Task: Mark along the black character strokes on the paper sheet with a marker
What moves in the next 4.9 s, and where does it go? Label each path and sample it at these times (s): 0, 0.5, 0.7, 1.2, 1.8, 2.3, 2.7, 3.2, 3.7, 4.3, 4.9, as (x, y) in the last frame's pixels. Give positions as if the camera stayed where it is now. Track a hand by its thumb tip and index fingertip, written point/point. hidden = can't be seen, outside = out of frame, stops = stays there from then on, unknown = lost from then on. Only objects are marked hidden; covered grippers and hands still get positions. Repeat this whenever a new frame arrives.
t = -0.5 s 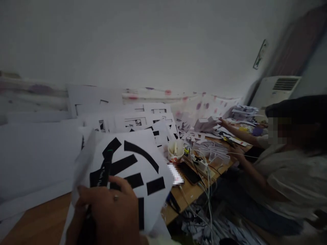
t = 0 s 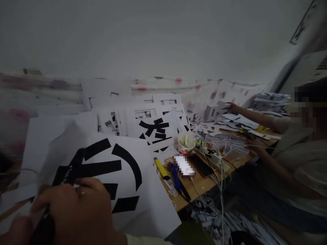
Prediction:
white paper sheet with black character 沙: hidden (120, 188) (126, 204) (125, 203) (128, 208) (129, 212) (132, 211) (133, 214) (132, 212) (133, 213) (135, 214)
black marker with green end: hidden (167, 194) (158, 200) (151, 200) (156, 201) (159, 205) (162, 201) (163, 199) (161, 206) (163, 208) (165, 205)

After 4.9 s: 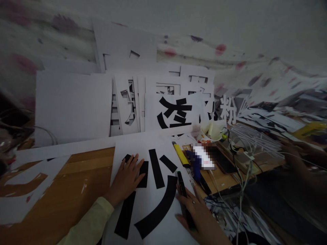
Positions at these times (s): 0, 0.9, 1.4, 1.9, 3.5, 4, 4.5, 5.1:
black marker with green end: (184, 195) (143, 166) (126, 154) (125, 152) hidden (215, 203) (171, 139) (140, 140)
left hand: (144, 174)/(144, 160) (138, 171)/(138, 172) (125, 161)/(125, 161) (124, 159)/(125, 160) unknown
right hand: (181, 215)/(175, 197) (220, 163)/(228, 153) (197, 156)/(211, 145) (197, 156)/(212, 147) unknown

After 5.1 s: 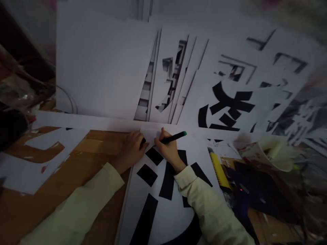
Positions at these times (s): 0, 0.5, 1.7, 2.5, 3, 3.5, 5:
black marker with green end: (172, 138) (170, 139) (171, 139) (187, 151) (189, 153) (191, 150) (204, 210)
black marker cap: (143, 142) (142, 143) (143, 142) (137, 140) hidden hidden (140, 158)
left hand: (147, 142)/(144, 145) (147, 142)/(143, 146) (147, 143)/(143, 144) (142, 140)/(139, 142) (173, 185)/(171, 189) (151, 155)/(154, 147) (151, 167)/(140, 163)
right hand: (155, 140)/(162, 144) (155, 140)/(162, 144) (156, 142)/(163, 145) (177, 130)/(175, 134) (189, 131)/(184, 134) (174, 133)/(172, 135) (196, 202)/(204, 182)

